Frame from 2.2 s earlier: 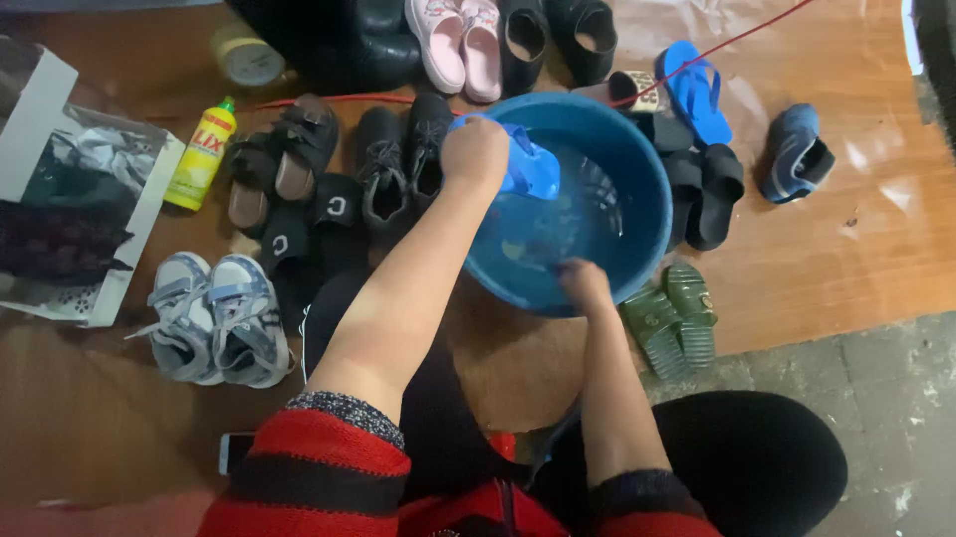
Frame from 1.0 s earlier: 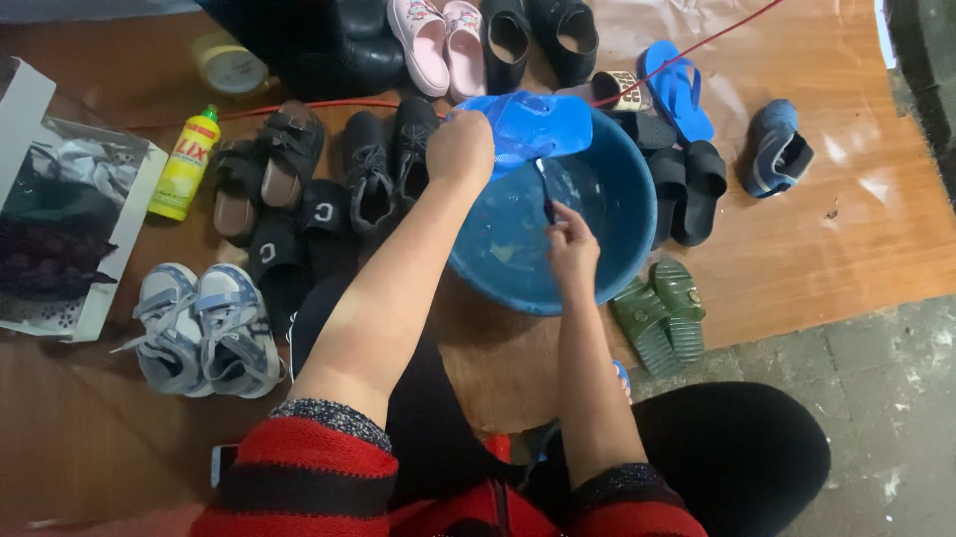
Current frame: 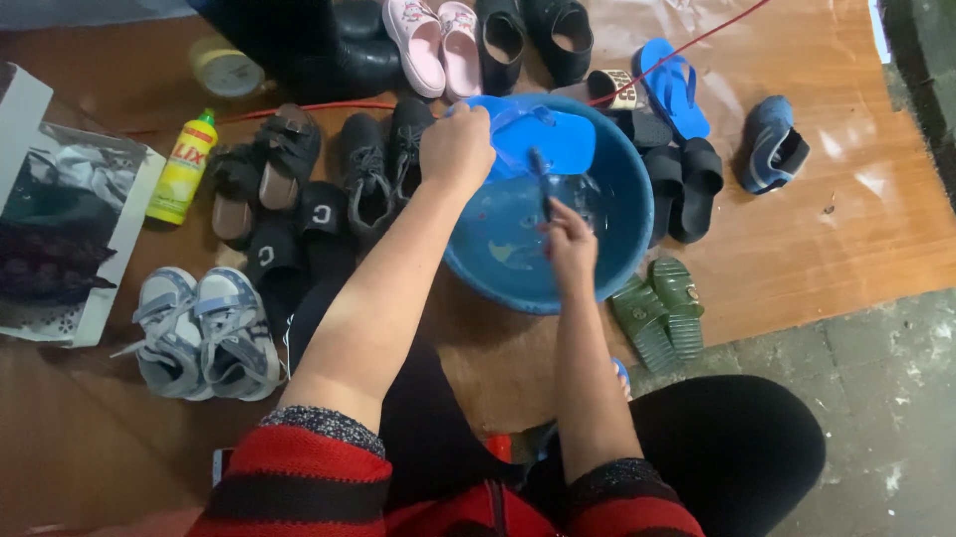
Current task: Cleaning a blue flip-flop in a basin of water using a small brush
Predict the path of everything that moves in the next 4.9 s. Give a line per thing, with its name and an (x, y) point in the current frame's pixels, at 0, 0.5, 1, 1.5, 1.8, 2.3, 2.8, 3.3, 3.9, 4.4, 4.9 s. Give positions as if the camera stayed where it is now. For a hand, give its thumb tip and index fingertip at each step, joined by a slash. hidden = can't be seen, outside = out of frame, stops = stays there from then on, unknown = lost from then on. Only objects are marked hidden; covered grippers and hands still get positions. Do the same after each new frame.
blue flip-flop: (523, 137) (522, 140) (521, 139) (531, 147) (516, 145) (512, 159) (498, 155) (524, 166) (538, 184) (536, 172) (516, 158)
small black brush: (544, 188) (587, 193) (582, 200) (576, 182) (566, 181) (591, 192) (537, 241) (536, 145) (556, 162) (566, 166) (579, 229)
left hand: (473, 137)/(474, 130) (468, 131)/(471, 128) (475, 129)/(472, 130) (481, 139)/(486, 136) (481, 144)/(485, 127) (491, 145)/(488, 146) (495, 141)/(493, 147) (521, 157)/(516, 164) (530, 169)/(524, 179) (518, 150)/(512, 172) (500, 144)/(505, 154)
right hand: (555, 227)/(551, 201) (585, 233)/(590, 210) (577, 229)/(581, 205) (573, 223)/(577, 199) (568, 225)/(570, 199) (587, 230)/(593, 205) (548, 253)/(536, 241) (557, 194)/(550, 166) (577, 197)/(568, 172) (584, 210)/(581, 184) (589, 246)/(579, 239)

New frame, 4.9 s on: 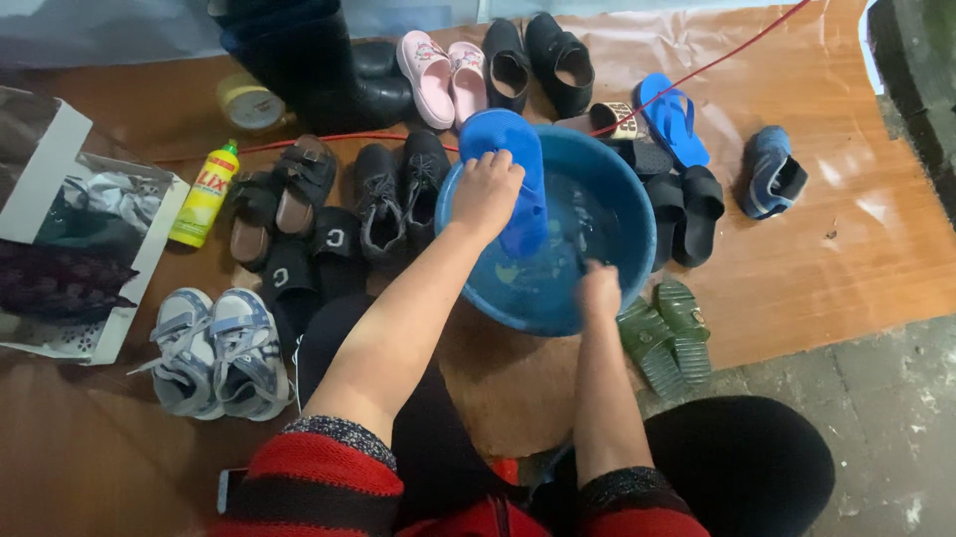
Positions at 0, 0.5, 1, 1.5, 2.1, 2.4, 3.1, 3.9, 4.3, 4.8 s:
blue flip-flop: (520, 186) (524, 193) (555, 194) (569, 196) (565, 197) (563, 205) (553, 196) (551, 170) (548, 168) (538, 189)
small black brush: (583, 254) (593, 203) (610, 176) (619, 154) (608, 186) (608, 151) (601, 193) (585, 125) (587, 125) (579, 136)
left hand: (504, 174)/(509, 183) (516, 179)/(515, 188) (548, 178)/(543, 193) (553, 182)/(549, 203) (556, 179)/(548, 196) (556, 187)/(551, 195) (543, 168)/(537, 186) (531, 139)/(534, 135) (544, 130)/(553, 163) (528, 146)/(535, 161)
right hand: (592, 271)/(583, 264) (619, 234)/(618, 215) (650, 181)/(635, 168) (661, 166)/(648, 144) (642, 187)/(630, 174) (647, 163)/(635, 146) (639, 191)/(625, 180) (564, 177)/(569, 182) (558, 176)/(561, 183) (580, 170)/(593, 151)

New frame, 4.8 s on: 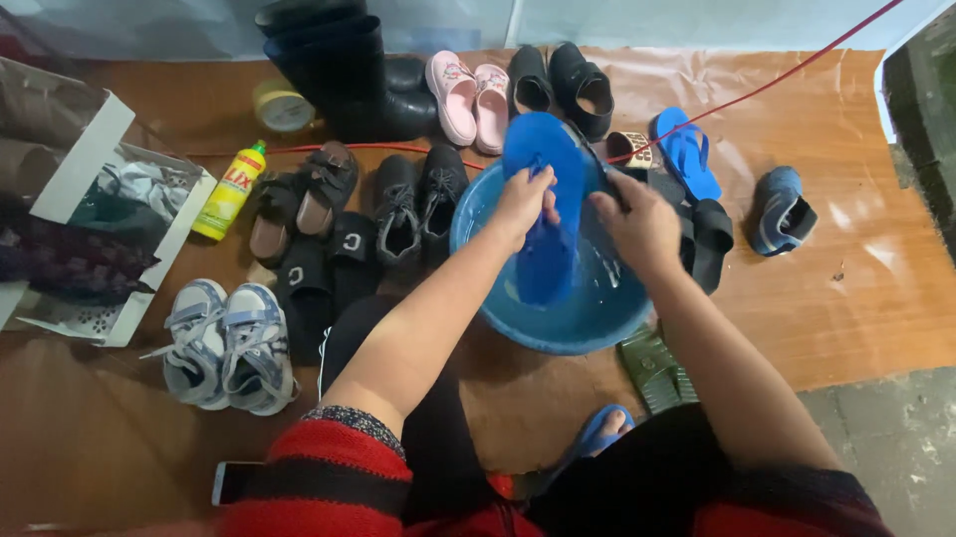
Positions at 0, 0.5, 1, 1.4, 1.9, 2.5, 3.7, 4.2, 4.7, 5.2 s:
blue flip-flop: (553, 209) (540, 204) (545, 210) (540, 214) (534, 212) (566, 231) (565, 220) (557, 214) (561, 204) (563, 199)
small black brush: (596, 161) (574, 214) (578, 231) (578, 231) (566, 298) (620, 177) (623, 206) (605, 226) (601, 227) (609, 248)
left hand: (547, 167)/(552, 182) (540, 150)/(543, 183) (545, 159)/(549, 190) (535, 165)/(541, 195) (532, 162)/(550, 196) (558, 183)/(573, 217) (559, 177)/(568, 211) (552, 168)/(562, 204) (553, 158)/(565, 190) (554, 160)/(567, 195)
right hand: (595, 193)/(609, 176) (605, 220)/(600, 210) (609, 237)/(600, 224) (601, 244)/(596, 242) (587, 295)/(585, 296) (654, 197)/(650, 176) (650, 216)/(644, 201) (646, 223)/(639, 214) (643, 229)/(633, 214) (638, 279)/(631, 280)

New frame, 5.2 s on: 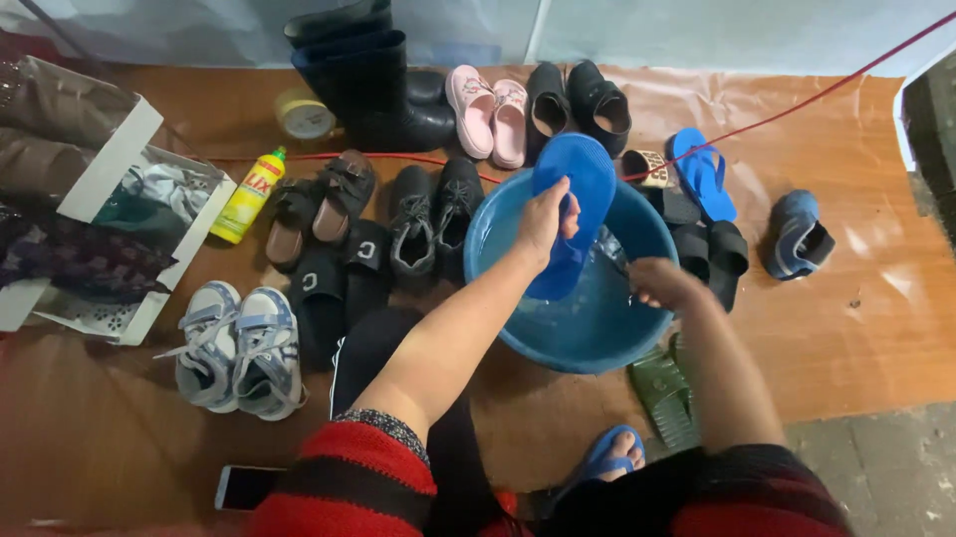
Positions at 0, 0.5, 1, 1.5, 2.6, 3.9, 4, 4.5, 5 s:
blue flip-flop: (572, 216) (561, 222) (581, 240) (580, 237) (580, 226) (587, 221) (583, 215) stops
small black brush: (615, 265) (574, 314) (627, 184) (594, 206) (630, 182) (636, 181) (631, 199) stops
left hand: (564, 177)/(576, 212) (566, 185)/(569, 209) (605, 223)/(590, 223) (604, 221)/(586, 213) (600, 216)/(578, 208) (598, 191)/(587, 223) (593, 181)/(585, 215) (583, 171)/(581, 210) (587, 175)/(584, 212)
right hand: (644, 298)/(636, 298) (600, 305)/(591, 305) (656, 212)/(653, 192) (635, 220)/(627, 207) (657, 206)/(652, 189) (671, 201)/(664, 183) (666, 211)/(658, 195) stops

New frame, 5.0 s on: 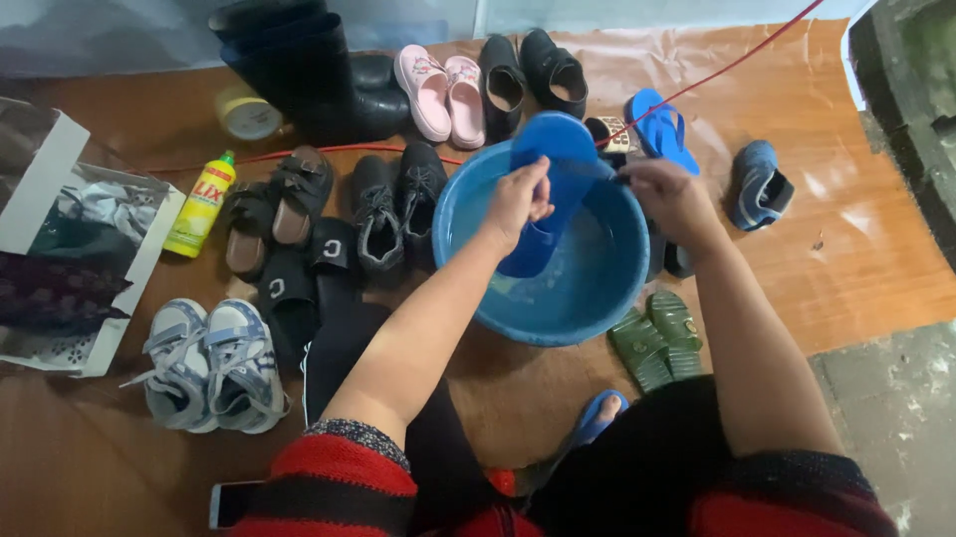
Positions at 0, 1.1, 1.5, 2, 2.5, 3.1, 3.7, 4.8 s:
blue flip-flop: (550, 194) (545, 187) (550, 198) (529, 163) (529, 165) (525, 165) (515, 172) (508, 194)
small black brush: (595, 173) (591, 191) (602, 166) (627, 167) (609, 154) (595, 153) (575, 160) (572, 217)
left hand: (545, 155)/(547, 194) (537, 153)/(538, 192) (547, 167)/(543, 203) (549, 169)/(566, 190) (557, 169)/(578, 176) (551, 167)/(570, 169) (548, 169)/(564, 181) (557, 226)/(541, 228)
right hand: (631, 182)/(620, 168) (631, 193)/(618, 182) (633, 179)/(629, 161) (655, 192)/(650, 171) (629, 189)/(623, 175) (614, 196)/(609, 182) (598, 201)/(599, 182) (608, 233)/(603, 221)

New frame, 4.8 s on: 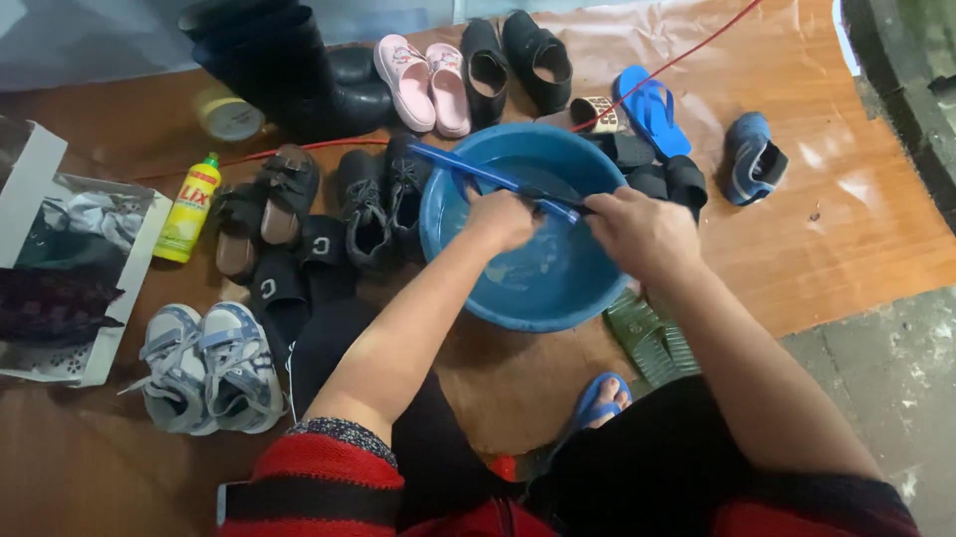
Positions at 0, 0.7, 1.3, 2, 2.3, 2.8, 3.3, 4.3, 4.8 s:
blue flip-flop: (494, 182) (548, 223) (558, 230) (547, 224) (506, 208) (539, 191) (488, 163) (509, 160) (507, 156)
small black brush: (557, 201) (564, 205) (569, 203) (568, 203) (595, 210) (541, 270) (558, 200) (555, 172) (554, 177)
left hand: (546, 212)/(531, 215) (558, 285)/(545, 275) (565, 295)/(542, 280) (559, 289)/(541, 276) (531, 248)/(522, 255) (560, 200)/(544, 232) (515, 162)/(514, 211) (489, 136)/(491, 194) (477, 133)/(485, 192)
right hand: (595, 216)/(589, 204) (595, 217)/(600, 217) (599, 213)/(605, 209) (598, 216)/(604, 206) (604, 213)/(610, 206) (563, 272)/(563, 277) (567, 220)/(569, 200) (550, 219)/(550, 205) (550, 221)/(551, 210)

